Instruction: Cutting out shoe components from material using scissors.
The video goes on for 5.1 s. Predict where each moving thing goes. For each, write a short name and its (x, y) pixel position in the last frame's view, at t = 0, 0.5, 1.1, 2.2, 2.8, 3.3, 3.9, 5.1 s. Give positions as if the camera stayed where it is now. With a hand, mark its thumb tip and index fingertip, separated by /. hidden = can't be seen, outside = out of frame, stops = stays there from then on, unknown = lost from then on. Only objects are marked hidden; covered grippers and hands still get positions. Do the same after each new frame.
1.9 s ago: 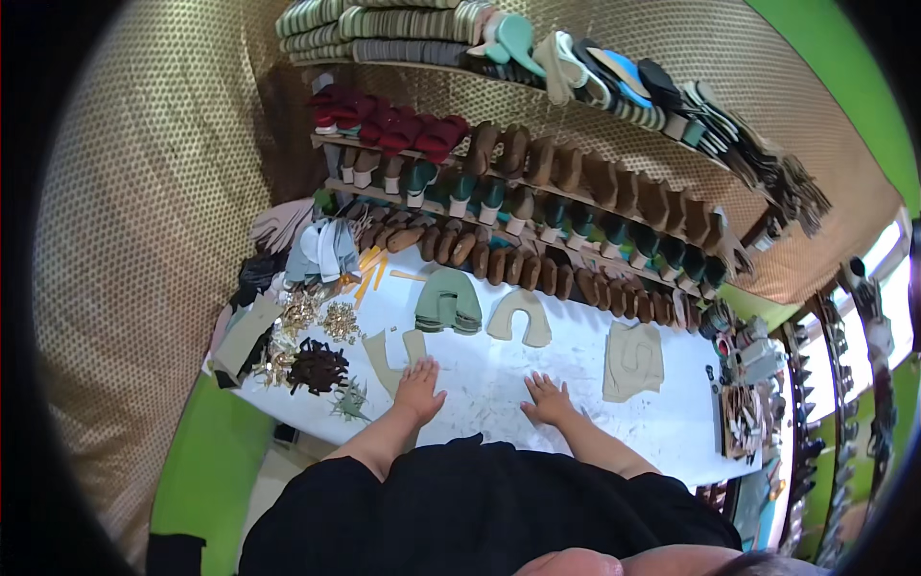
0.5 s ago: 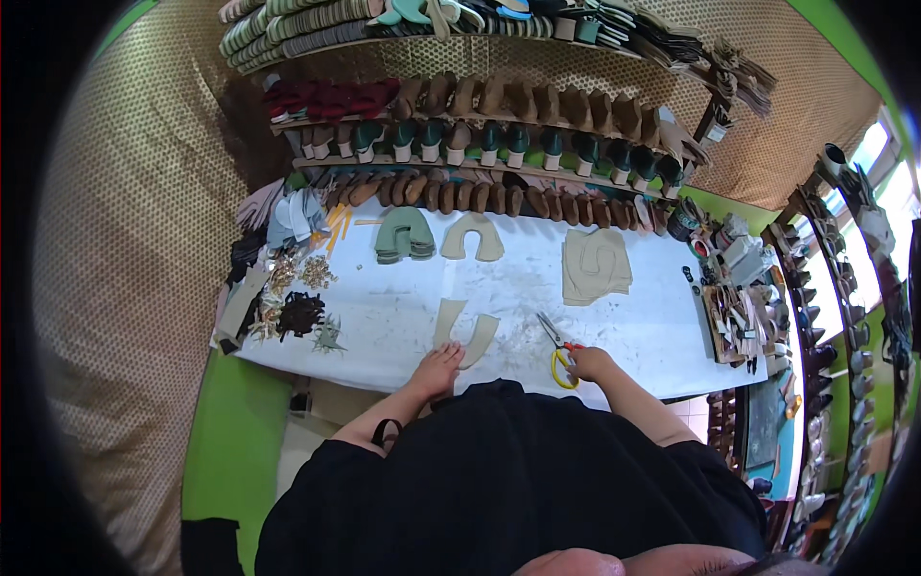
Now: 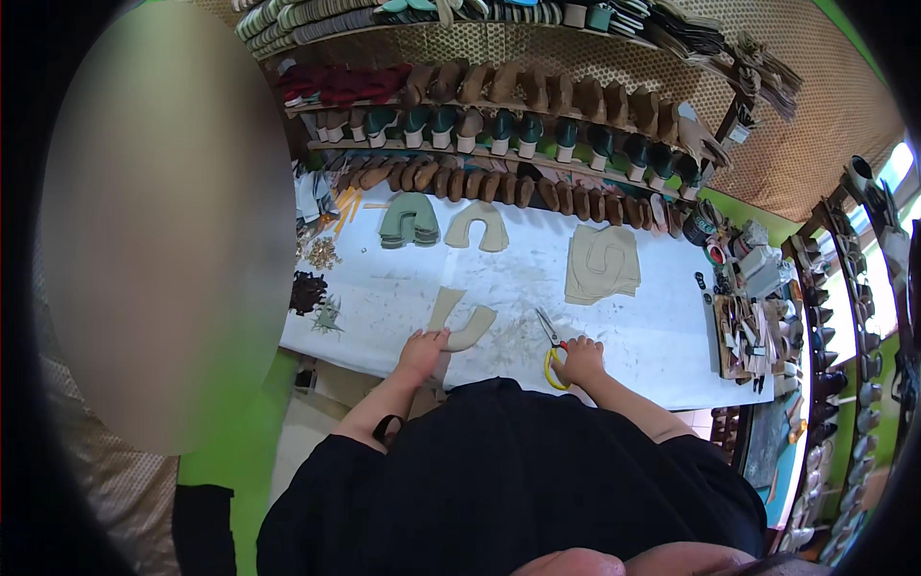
beige U-shaped shoe upper piece: (460, 330) (461, 332) (463, 331) (436, 314) (458, 327) (460, 336) stops
scissors with yellow and red handles: (554, 348) (556, 349) (562, 351) (561, 348) (562, 347) (559, 355) (504, 373) (509, 378)
left hand: (440, 350)/(445, 334) (452, 363)/(460, 345) (440, 347)/(443, 335) (434, 342)/(432, 344) (464, 355)/(460, 354) (469, 371)/(476, 354) (467, 359)/(476, 344) (474, 359)/(481, 347)
right hand: (557, 365)/(574, 346) (560, 369)/(574, 345) (568, 369)/(572, 347) (571, 367)/(579, 357) (568, 366)/(580, 355) (559, 370)/(573, 368) (499, 366)/(504, 392) (506, 369)/(503, 393)

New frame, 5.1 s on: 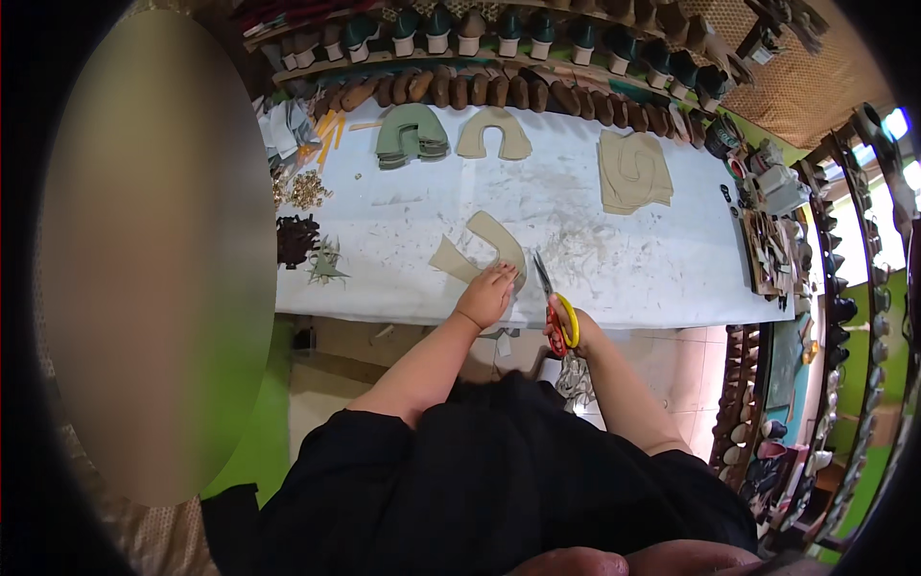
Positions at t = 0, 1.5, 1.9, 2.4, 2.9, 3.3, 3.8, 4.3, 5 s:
beige U-shaped shoe upper piece: (492, 256) (489, 257) (491, 263) (500, 283) (501, 283) (502, 286) (502, 290) (504, 295) (505, 298)
scissors with yellow and red handles: (554, 304) (542, 294) (547, 304) (550, 326) stops
left hand: (510, 286)/(516, 272) (512, 294)/(521, 274) (512, 300)/(522, 283) (517, 329)/(528, 311) (515, 330)/(526, 312) (513, 335)/(526, 318) (511, 337)/(525, 320) (509, 342)/(523, 325) (504, 349)/(519, 330)
right hand: (552, 294)/(549, 323) (533, 291)/(550, 323) (537, 304)/(552, 330) (543, 326)/(546, 355) (537, 330)/(543, 354) (537, 327)/(544, 351) (535, 329)/(543, 350) (538, 327)/(549, 340) (539, 328)/(549, 339)

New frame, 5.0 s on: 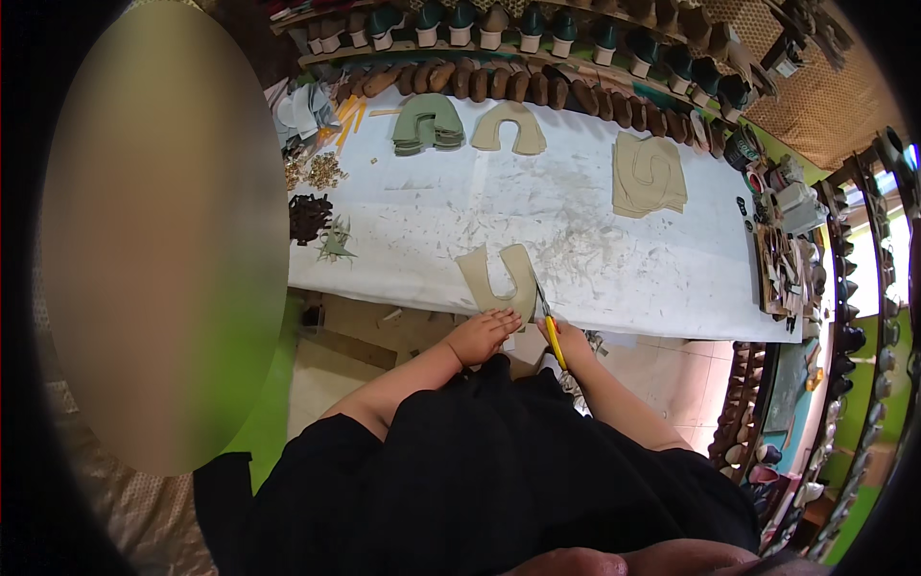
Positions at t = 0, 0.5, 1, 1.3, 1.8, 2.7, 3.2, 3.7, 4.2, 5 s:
left hand: (503, 339)/(520, 322) (499, 342)/(516, 324) (501, 343)/(512, 317) (520, 339)/(525, 297) (519, 326)/(527, 294) stops
right hand: (539, 322)/(550, 334) (534, 320)/(547, 333) (533, 320)/(546, 331) (534, 319)/(543, 333) (538, 321)/(543, 347) (532, 321)/(531, 347) (533, 324)/(537, 348) (532, 322)/(538, 342) (535, 316)/(536, 336) (532, 316)/(540, 333)

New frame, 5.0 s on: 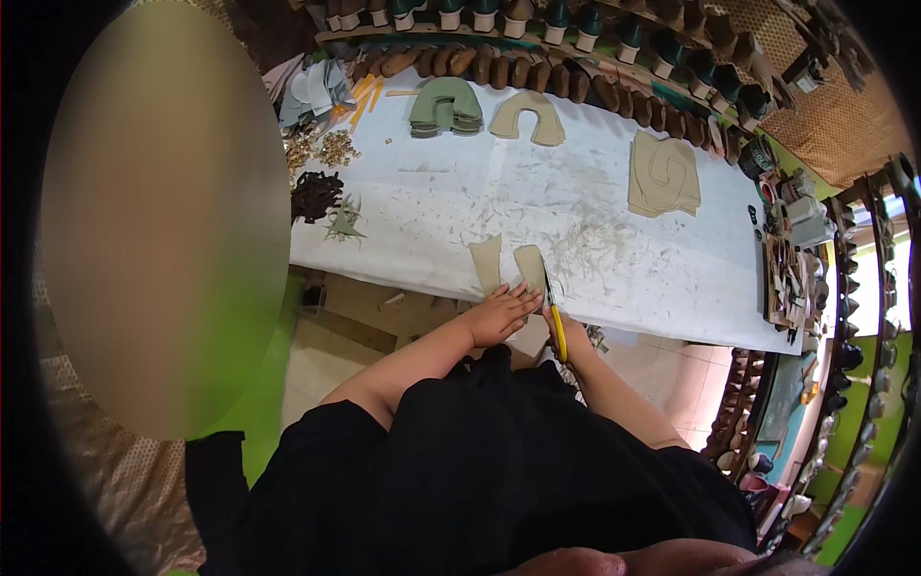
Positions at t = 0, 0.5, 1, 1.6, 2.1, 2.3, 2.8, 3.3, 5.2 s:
beige U-shaped shoe upper piece: (518, 275) (519, 277) (519, 278) (521, 279) (522, 279) (523, 280) (499, 255) (469, 197) (477, 229)
scissors with yellow and red handles: (554, 310) (555, 310) (552, 308) (554, 306) (556, 305) (560, 305) (593, 321) (635, 276) (666, 263)
right hand: (541, 308)/(547, 326) (541, 308)/(549, 326) (540, 307)/(544, 324) (543, 303)/(539, 323) (544, 299)/(544, 324) (559, 294)/(554, 323) (585, 322)/(600, 342) (629, 270)/(632, 299) (670, 252)/(662, 275)

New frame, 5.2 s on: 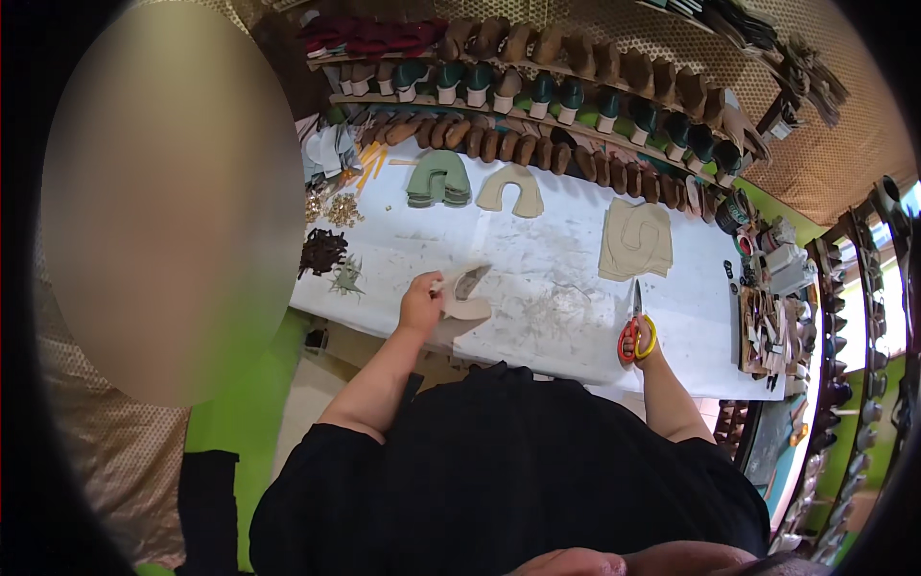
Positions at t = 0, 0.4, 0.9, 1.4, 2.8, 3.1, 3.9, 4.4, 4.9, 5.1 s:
beige U-shaped shoe upper piece: (460, 292) (433, 299) (423, 297) (425, 296) (434, 304) stops
scissors with yellow and red handles: (636, 323) (636, 322) (636, 321) (639, 326) (481, 376) (485, 382) (484, 380) (492, 378) stops
left hand: (441, 297)/(443, 280) (415, 305)/(397, 272) (460, 336)/(457, 316) (452, 341)/(458, 323) (469, 350)/(477, 333) stops
right hand: (640, 312)/(632, 333) (640, 312)/(632, 334) (638, 310)/(633, 331) (643, 313)/(633, 332) (474, 369)/(469, 390) (479, 375)/(474, 395) (475, 373)/(475, 395) (482, 376)/(490, 403) (486, 373)/(491, 401) (486, 370)/(491, 395)

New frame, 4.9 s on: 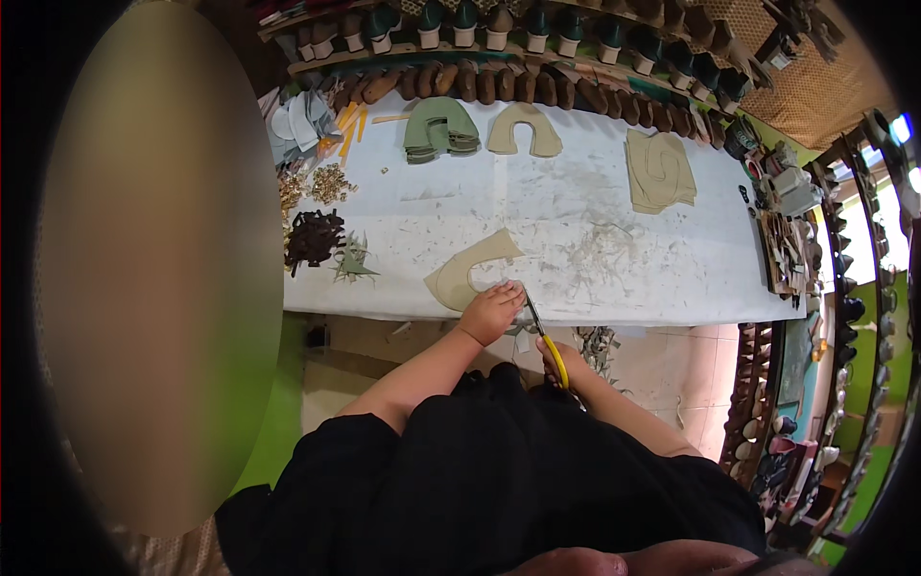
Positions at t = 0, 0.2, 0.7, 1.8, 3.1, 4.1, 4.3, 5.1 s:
scissors with yellow and red handles: (547, 340) (545, 333) (545, 332) (555, 329) (552, 325) (585, 314) (576, 328) (687, 276)
left hand: (517, 310)/(524, 293) (516, 310)/(523, 295) (515, 311)/(523, 299) (515, 315)/(522, 305) (515, 316)/(524, 305) (515, 314)/(524, 304) (515, 312)/(522, 304) (521, 287)/(521, 286)
right hand: (539, 336)/(547, 365) (536, 332)/(545, 359) (534, 331)/(547, 357) (542, 334)/(559, 343) (539, 328)/(551, 335) (572, 318)/(587, 338) (570, 326)/(586, 345) (687, 263)/(682, 289)

